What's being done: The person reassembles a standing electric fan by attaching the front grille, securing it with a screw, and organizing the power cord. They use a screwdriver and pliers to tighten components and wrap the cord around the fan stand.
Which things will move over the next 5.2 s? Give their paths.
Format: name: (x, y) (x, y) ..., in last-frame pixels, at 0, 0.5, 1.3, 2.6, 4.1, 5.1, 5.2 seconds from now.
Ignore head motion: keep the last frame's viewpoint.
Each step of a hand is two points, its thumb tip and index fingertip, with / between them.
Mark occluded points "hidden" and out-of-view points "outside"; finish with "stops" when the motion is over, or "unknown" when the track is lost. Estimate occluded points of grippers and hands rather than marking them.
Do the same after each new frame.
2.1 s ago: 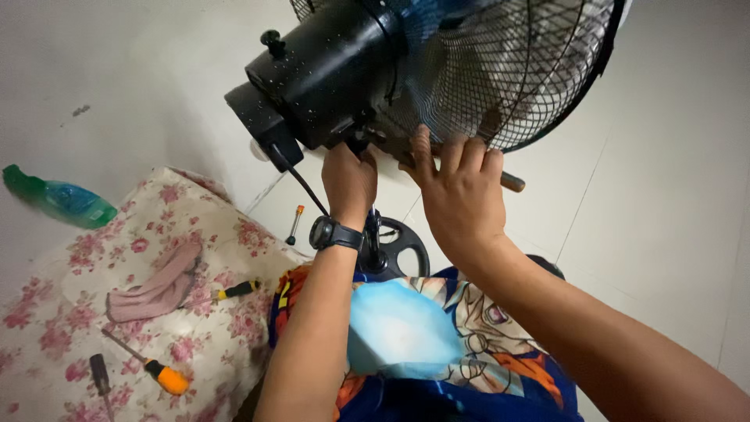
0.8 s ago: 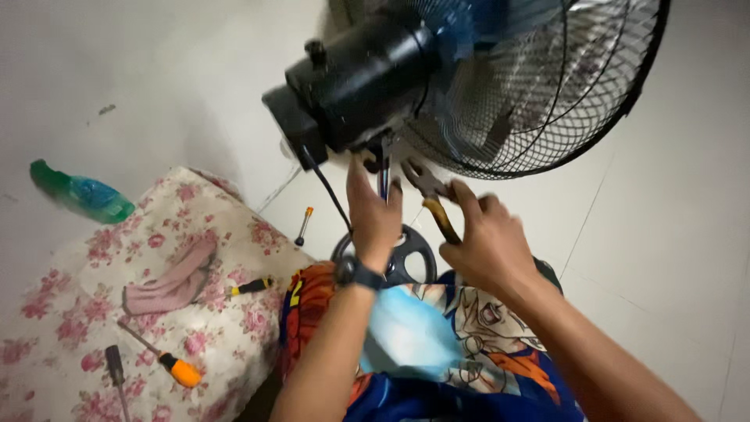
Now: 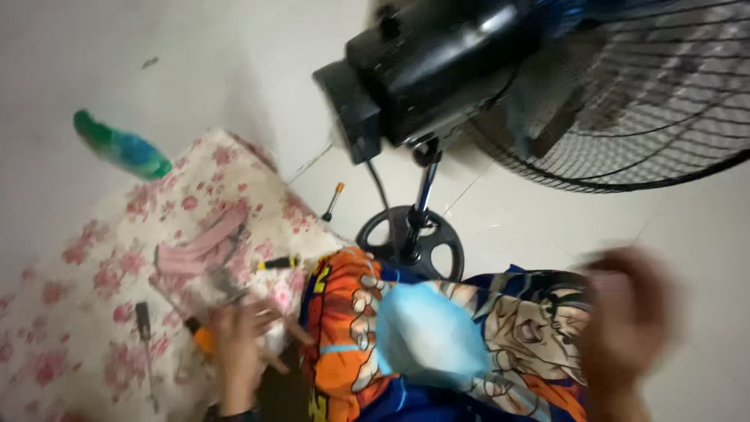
black standing fan: (504, 64) (517, 69) (514, 59) (462, 111) (438, 120) (443, 127) (447, 137)
yellow-handled pliers: (244, 307) (238, 320) (227, 318) stops
left hand: (248, 304)/(263, 303) (226, 307)/(230, 319) (377, 299)/(378, 280) (439, 198)/(432, 201) (429, 204)/(420, 203) (466, 224)/(456, 224) (464, 224)/(454, 224)
right hand: (596, 270)/(603, 251) outside/(740, 99) outside/(746, 55) outside (510, 257)/(506, 247) (581, 243)/(562, 231) (571, 240)/(553, 226)

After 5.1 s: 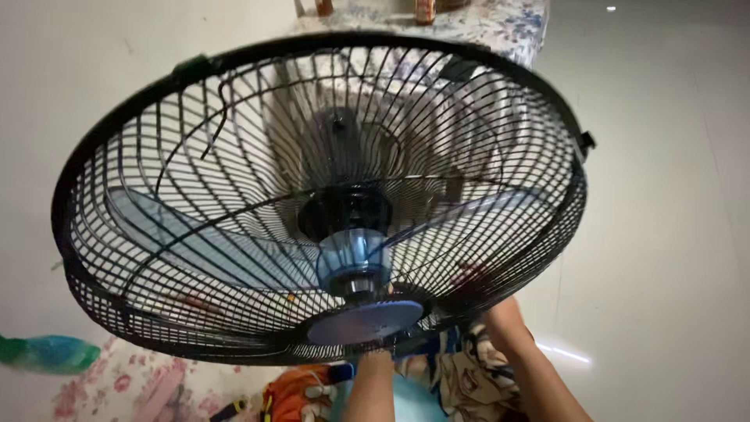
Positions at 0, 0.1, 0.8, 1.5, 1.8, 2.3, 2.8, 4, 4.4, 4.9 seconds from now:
black standing fan: (343, 211) (351, 218) (288, 215) (302, 227) (299, 229) (304, 227) (297, 234) (292, 236) stops
left hand: (392, 289)/(385, 292) (391, 290)/(383, 293) (354, 282)/(349, 288) (365, 278)/(360, 285) (365, 279)/(361, 286) (365, 280)/(361, 288) (367, 283)/(363, 288) (331, 332)/(339, 335) stops
right hand: (479, 275)/(464, 268) (470, 275)/(455, 267) (426, 186)/(413, 169) (322, 147)/(307, 143) (294, 163)/(282, 144) (305, 149)/(300, 124) (330, 145)/(321, 117) (339, 123)/(320, 115) (325, 154)/(302, 134) (313, 157)/(319, 132)

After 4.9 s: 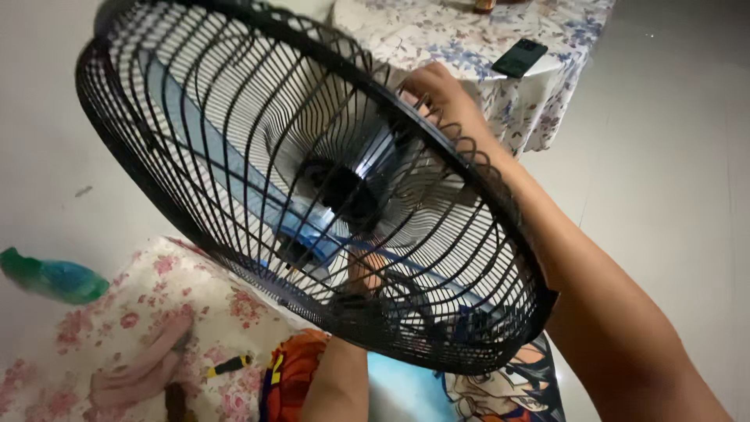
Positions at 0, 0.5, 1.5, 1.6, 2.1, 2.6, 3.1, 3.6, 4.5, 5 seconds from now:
left hand: (348, 292)/(352, 299) (350, 294)/(356, 301) (398, 269)/(399, 262) (400, 254)/(395, 246) (396, 253)/(391, 246) (395, 253)/(390, 245) (392, 249)/(387, 243) (392, 250)/(388, 242) (388, 252)/(384, 243) (386, 246)/(383, 239)
right hand: (400, 111)/(405, 89) (398, 114)/(405, 84) (404, 97)/(412, 92) (403, 101)/(410, 95) (404, 95)/(415, 86) (404, 96)/(415, 86) (400, 97)/(410, 85) (414, 115)/(415, 89) (391, 104)/(398, 86) (411, 118)/(411, 90)

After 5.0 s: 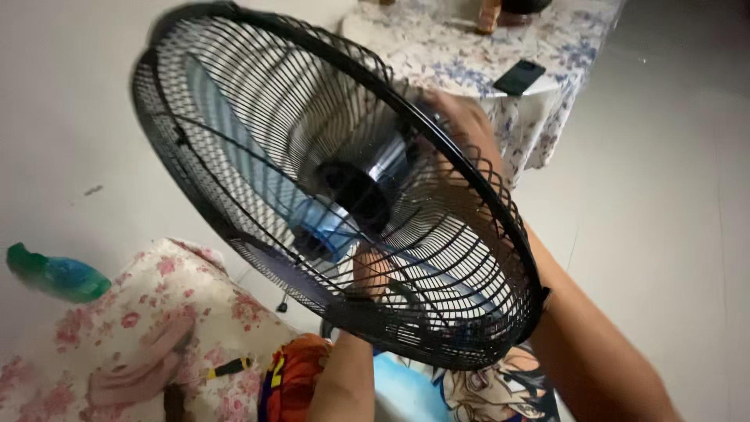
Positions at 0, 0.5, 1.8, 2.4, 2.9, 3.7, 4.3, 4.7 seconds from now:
black standing fan: (352, 197) (370, 197) (342, 155) (359, 150) (343, 159) (349, 167) (337, 169) (337, 169)
black power cord: hidden hidden (456, 146) (456, 146) (456, 146) (428, 246) (441, 286) (436, 372)
left hand: (392, 254)/(389, 247) (386, 285)/(384, 281) (378, 311)/(372, 305) (378, 310)/(375, 309) (376, 312)/(376, 303) (380, 308)/(382, 295) (442, 338)/(446, 329) (405, 304)/(430, 324)
right hand: (436, 130)/(435, 106) (427, 323)/(429, 299) (376, 224)/(385, 210) (373, 240)/(384, 233) (370, 231)/(388, 231) (427, 251)/(443, 233) (439, 296)/(428, 300) (416, 391)/(405, 379)

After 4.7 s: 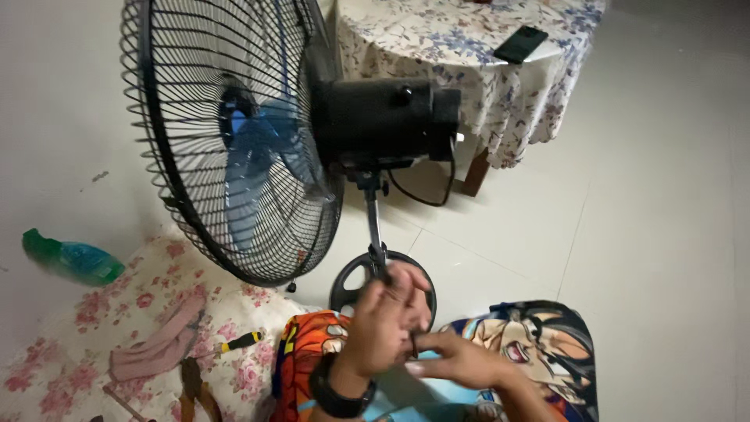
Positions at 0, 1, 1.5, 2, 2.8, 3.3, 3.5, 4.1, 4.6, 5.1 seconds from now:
black power cord: (410, 328) (379, 337) (424, 314) (478, 292) (427, 342) (484, 367) (490, 360) (504, 342) (460, 298) (485, 374)
left hand: (397, 273)/(425, 293) (319, 290)/(343, 300) (326, 298)/(335, 301) (473, 352)/(462, 300) (283, 356)/(286, 329) (408, 353)/(421, 335) (444, 358)/(461, 326) (374, 333)/(380, 336) (238, 358)/(284, 308) (433, 392)/(450, 372)
right hand: (418, 361)/(407, 351) (407, 328)/(406, 333) (517, 265)/(514, 275) (489, 299)/(480, 279) (485, 330)/(473, 318) (462, 368)/(432, 330) (462, 361)/(442, 335) (627, 284)/(608, 281) (476, 313)/(466, 299) (462, 339)/(461, 324)

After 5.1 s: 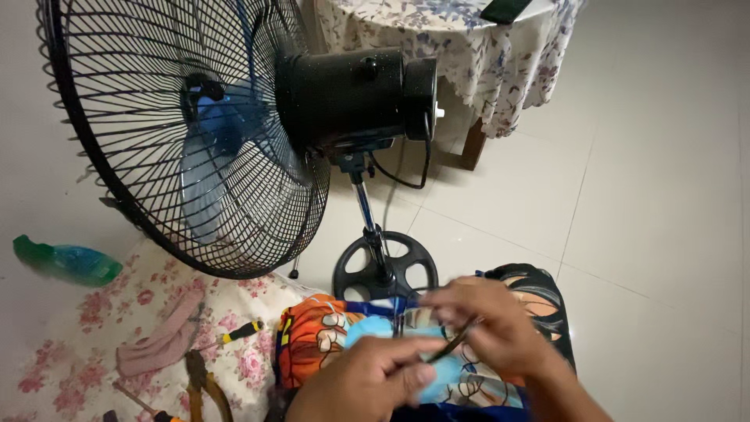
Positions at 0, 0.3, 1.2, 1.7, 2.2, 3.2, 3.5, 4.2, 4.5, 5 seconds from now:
black power cord: (439, 340) (455, 270) (396, 306) (428, 307) (497, 227) (471, 261) (457, 263) (449, 246) (427, 222) (415, 185)
left hand: (421, 364)/(439, 344) (369, 296)/(368, 295) (374, 331)/(353, 324) (436, 334)/(428, 313) (361, 299)/(346, 279) (436, 308)/(423, 271) (359, 278)/(369, 283) (426, 285)/(436, 294) (350, 262)/(381, 286) (374, 213)/(401, 209)
right hand: (449, 311)/(447, 295) outside/(735, 231) (480, 307)/(462, 295) (458, 333)/(448, 310) (530, 266)/(524, 262) (450, 309)/(442, 277) (491, 266)/(492, 248) (438, 254)/(436, 239) (437, 222)/(434, 202) (428, 206)/(421, 195)

